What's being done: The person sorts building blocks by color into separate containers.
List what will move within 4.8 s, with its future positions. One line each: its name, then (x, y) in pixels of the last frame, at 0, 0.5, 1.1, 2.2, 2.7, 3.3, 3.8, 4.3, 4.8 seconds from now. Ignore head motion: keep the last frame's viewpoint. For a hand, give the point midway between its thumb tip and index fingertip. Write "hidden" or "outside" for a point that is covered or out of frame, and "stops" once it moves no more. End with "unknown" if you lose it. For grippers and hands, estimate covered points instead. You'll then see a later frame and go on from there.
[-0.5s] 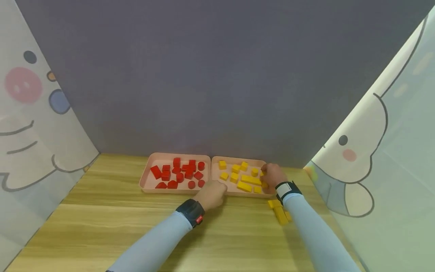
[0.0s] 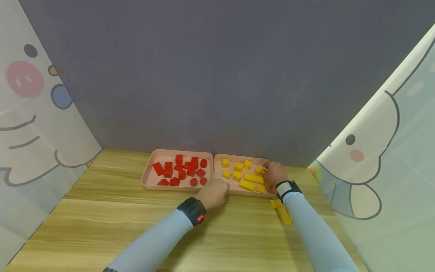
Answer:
long yellow rectangular block: (276, 202) (276, 202) (276, 202) (279, 202) (285, 198) (247, 173) (225, 165) (223, 165) (218, 171)
right hand: (264, 173) (270, 170) (295, 188) (286, 211) (291, 206) (253, 181) (228, 177) (222, 176) (220, 175)

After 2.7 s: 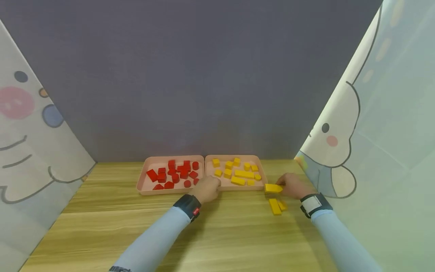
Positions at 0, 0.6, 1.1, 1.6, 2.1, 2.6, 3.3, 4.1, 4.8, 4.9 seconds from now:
long yellow rectangular block: (273, 188) (236, 169) (216, 163) (213, 164) (210, 169) stops
right hand: (279, 194) (242, 175) (219, 174) (214, 174) (212, 173) (220, 169) (273, 187) (283, 208) stops

